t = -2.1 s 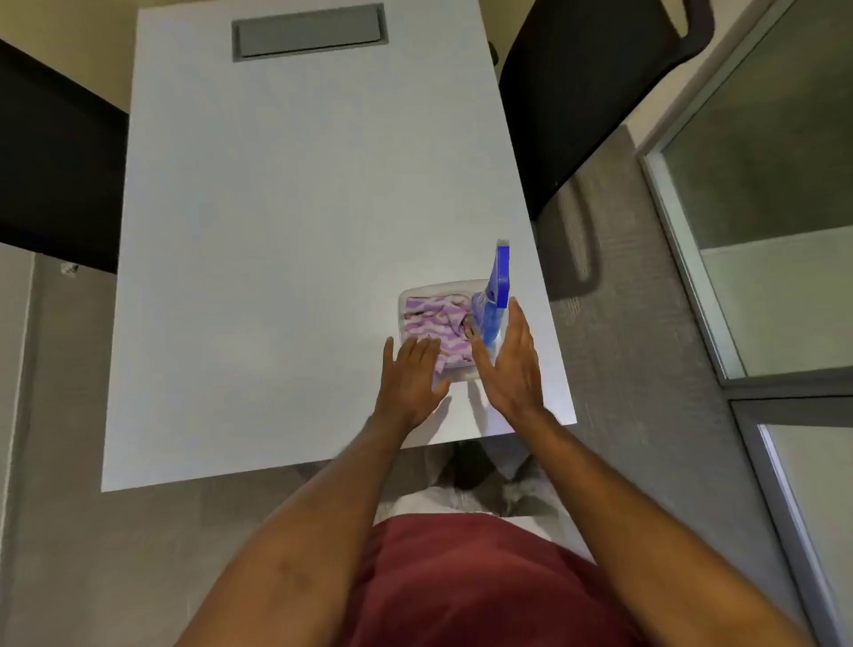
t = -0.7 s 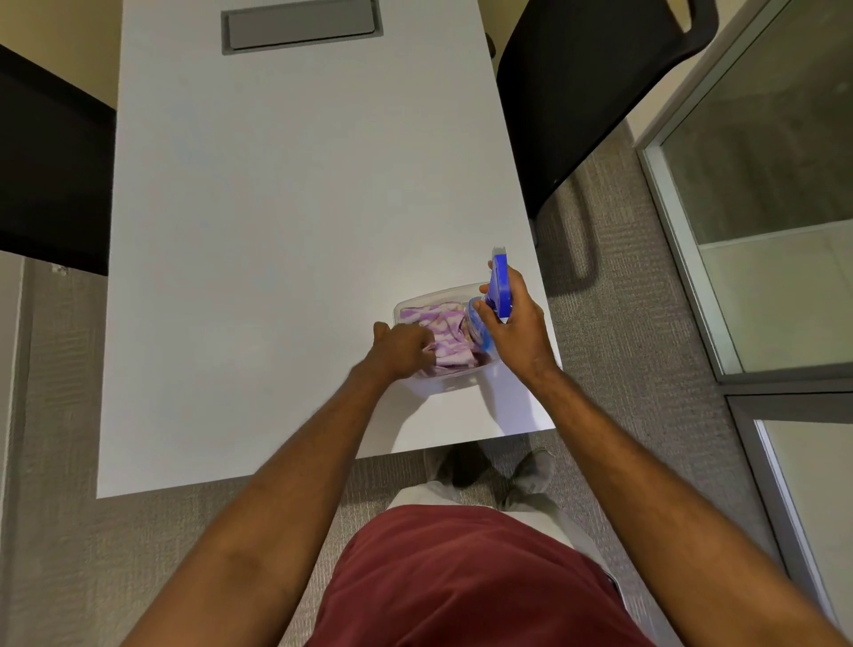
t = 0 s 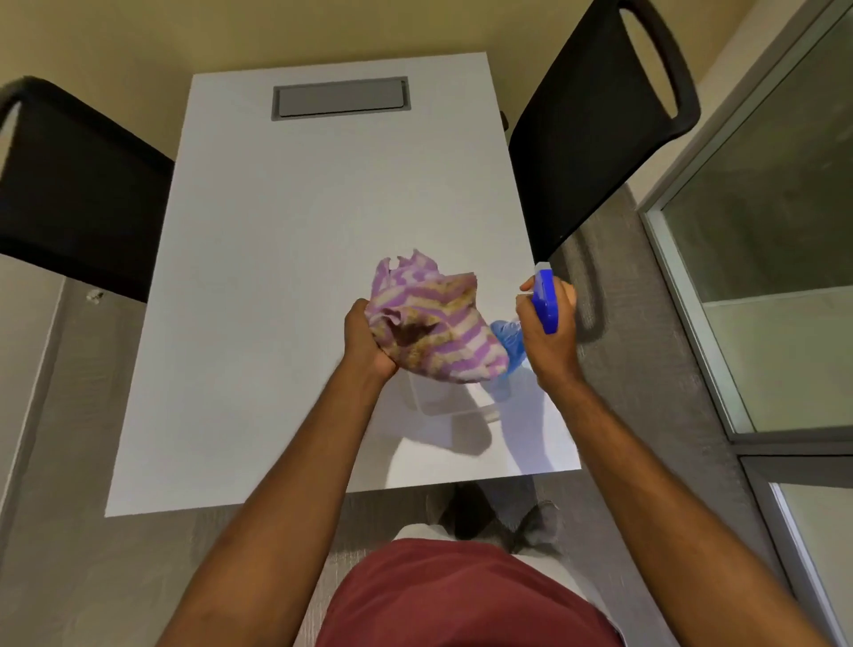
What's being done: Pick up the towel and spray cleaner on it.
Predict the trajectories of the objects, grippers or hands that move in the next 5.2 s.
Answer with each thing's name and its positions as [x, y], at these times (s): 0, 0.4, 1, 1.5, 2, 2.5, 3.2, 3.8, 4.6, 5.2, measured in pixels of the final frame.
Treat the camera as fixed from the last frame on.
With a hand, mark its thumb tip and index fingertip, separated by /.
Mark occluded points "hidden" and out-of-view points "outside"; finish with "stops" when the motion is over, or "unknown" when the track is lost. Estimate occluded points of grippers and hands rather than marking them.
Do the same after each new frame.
purple and white striped towel: [432, 320] [463, 308] [493, 308] [538, 337] [552, 344] [547, 332] [542, 323] [508, 272] [493, 259] [480, 251]
blue spray bottle: [522, 331] [551, 349] [575, 403] [650, 403] [685, 384] [698, 365] [686, 325] [620, 431] [615, 448] [619, 433]
left hand: [384, 311]/[402, 307] [417, 299]/[440, 281] [443, 285]/[457, 275] [555, 338]/[509, 207] [567, 276]/[583, 273] [535, 189]/[552, 206] [540, 234]/[551, 246] [477, 200]/[504, 206] [453, 187]/[489, 195] [439, 182]/[475, 190]
right hand: [521, 300]/[535, 287] [517, 295]/[525, 294] [529, 335]/[553, 325] [578, 343]/[587, 309] [621, 317]/[635, 288] [650, 293]/[658, 279] [667, 218]/[662, 236] [587, 290]/[570, 329] [548, 326]/[545, 347] [558, 318]/[559, 345]

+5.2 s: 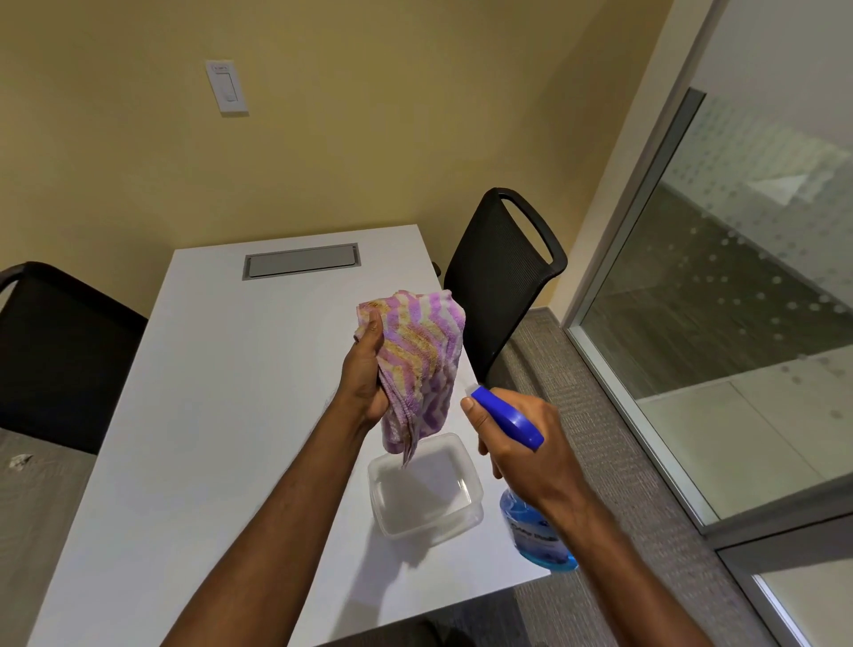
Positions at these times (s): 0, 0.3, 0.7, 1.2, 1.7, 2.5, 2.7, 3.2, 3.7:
purple and white striped towel: [417, 367] [418, 367] [412, 371] [384, 377] [364, 406] [364, 407] [372, 394] [461, 334] outside
blue spray bottle: [528, 490] [529, 470] [512, 488] [503, 457] [450, 427] [442, 457] [444, 460] [454, 451] [454, 451]
left hand: [380, 320]/[407, 323] [381, 324]/[408, 328] [374, 328]/[401, 331] [342, 341]/[361, 343] [325, 375]/[338, 380] [326, 373]/[337, 376] [335, 359]/[345, 362] [424, 272]/[452, 283] outside
right hand: [468, 405]/[475, 427] [487, 382]/[487, 404] [454, 417]/[458, 433] [470, 390]/[473, 407] [442, 388]/[449, 390] [422, 438]/[440, 418] [422, 449]/[448, 410] [532, 402]/[553, 366] outside

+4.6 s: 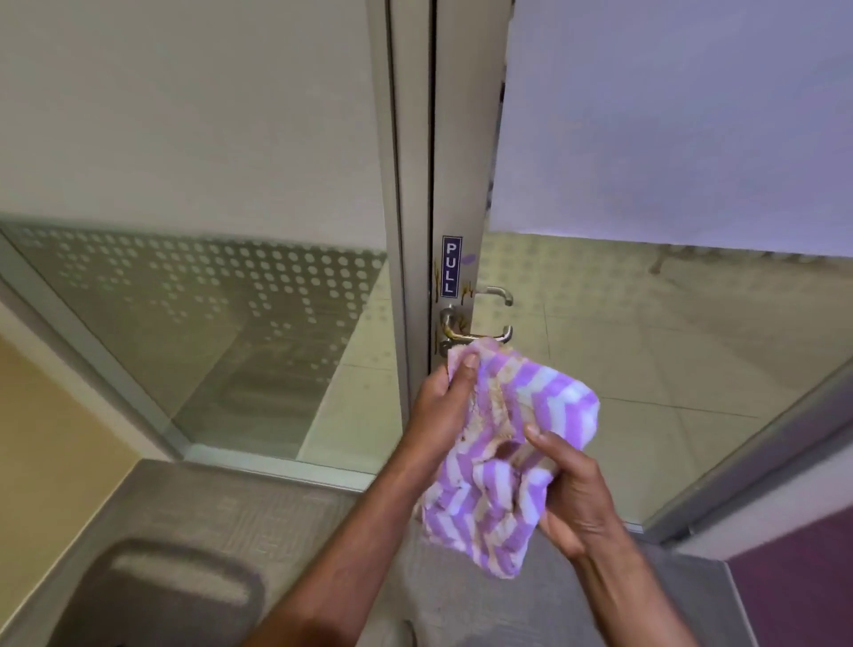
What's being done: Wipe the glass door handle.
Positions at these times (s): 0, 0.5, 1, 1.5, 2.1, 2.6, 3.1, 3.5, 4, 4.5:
purple and white striped towel: [503, 454] [510, 314] [493, 268] [513, 300] [499, 307] [486, 283] [477, 270] [479, 273] [492, 308] [484, 310]
left hand: [477, 352]/[491, 359] [420, 244]/[416, 220] [430, 182]/[420, 144] stops
right hand: [506, 427]/[481, 413] [508, 320]/[495, 310] [477, 267]/[456, 241] [476, 323]/[449, 296] [475, 320]/[451, 290] [473, 288]/[461, 259] [479, 266]/[468, 239] [468, 269]/[453, 242] [453, 312]/[436, 282] [455, 321]/[435, 283]

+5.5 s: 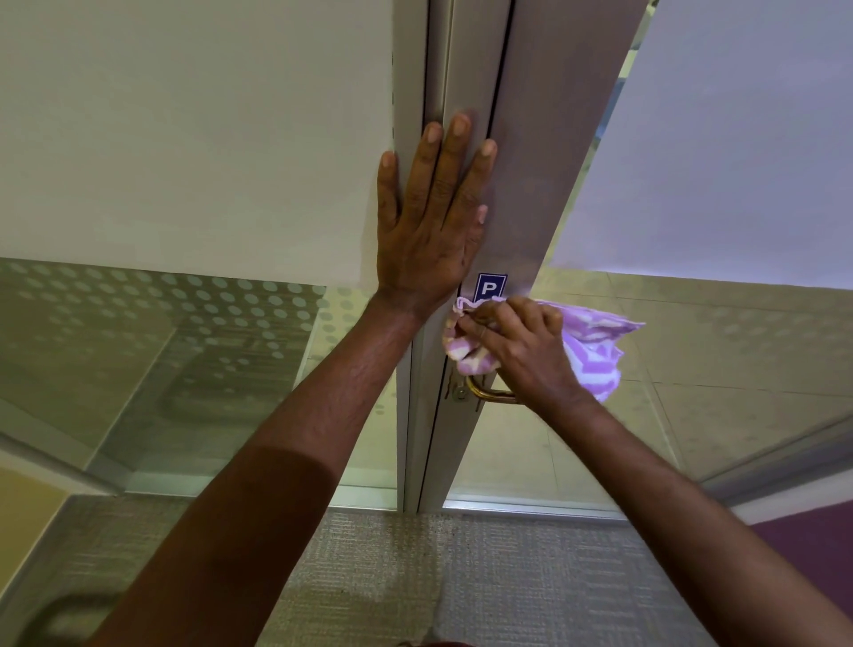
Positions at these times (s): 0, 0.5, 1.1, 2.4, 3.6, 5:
purple and white striped towel: [540, 343] [541, 325] [547, 359] [523, 405] [507, 390] [518, 403]
left hand: [471, 201]/[470, 138] [470, 209]/[469, 151] [469, 213]/[461, 158] stops
right hand: [481, 346]/[468, 311] [514, 328]/[501, 292] [524, 366]/[486, 330] [452, 396]/[449, 368] [446, 364]/[437, 352] [466, 397]/[476, 368]

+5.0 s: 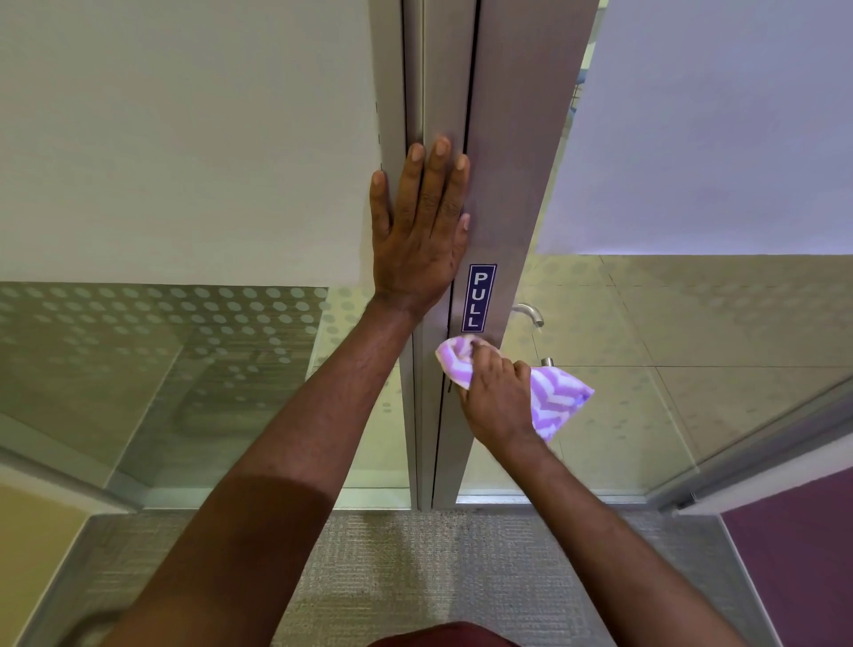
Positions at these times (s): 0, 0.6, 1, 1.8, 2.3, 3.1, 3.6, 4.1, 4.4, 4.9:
purple and white striped towel: [517, 387] [515, 394] [518, 397] [509, 391] [548, 381] [540, 385] [529, 387] [537, 377] [505, 396] [515, 386]
right hand: [467, 384]/[475, 356] [442, 385]/[469, 370] [466, 380]/[485, 366] [474, 378]/[472, 358] [503, 394]/[515, 365] [490, 394]/[506, 373] [484, 389]/[498, 372] [534, 369]/[526, 355] [557, 355]/[551, 353] [535, 369]/[541, 357]

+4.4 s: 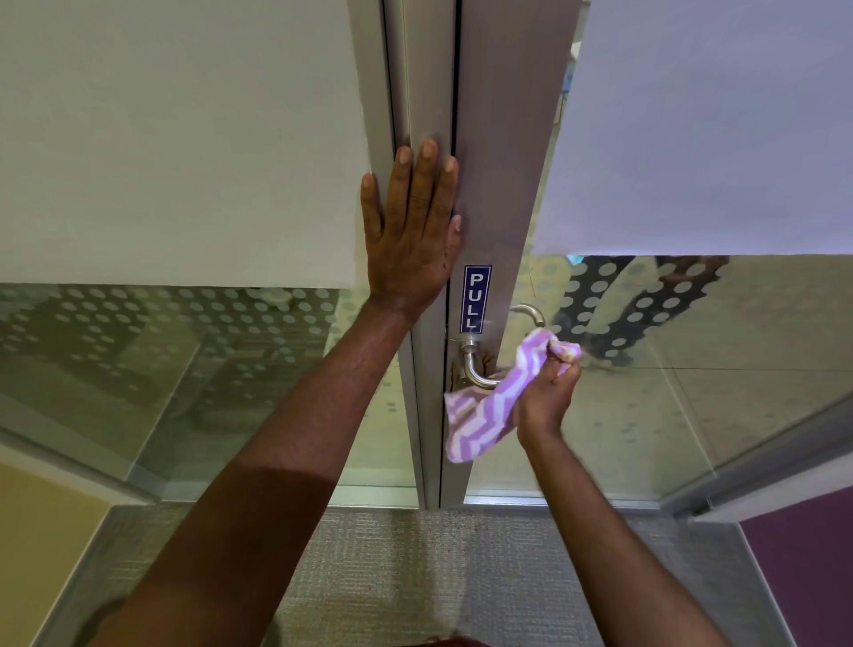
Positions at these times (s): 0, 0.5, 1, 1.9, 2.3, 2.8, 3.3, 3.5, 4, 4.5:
purple and white striped towel: [504, 398] [513, 388] [529, 391] [534, 377] [533, 398] [539, 388] [493, 420] [475, 451] [498, 408] [459, 471]
right hand: [557, 357]/[551, 355] [533, 371]/[540, 359] [470, 366]/[477, 354] [527, 367]/[526, 370] [462, 388]/[478, 365] [525, 386]/[527, 361] [541, 379]/[518, 379] [522, 407]/[502, 405] [463, 405]/[467, 372] [501, 428]/[492, 421]

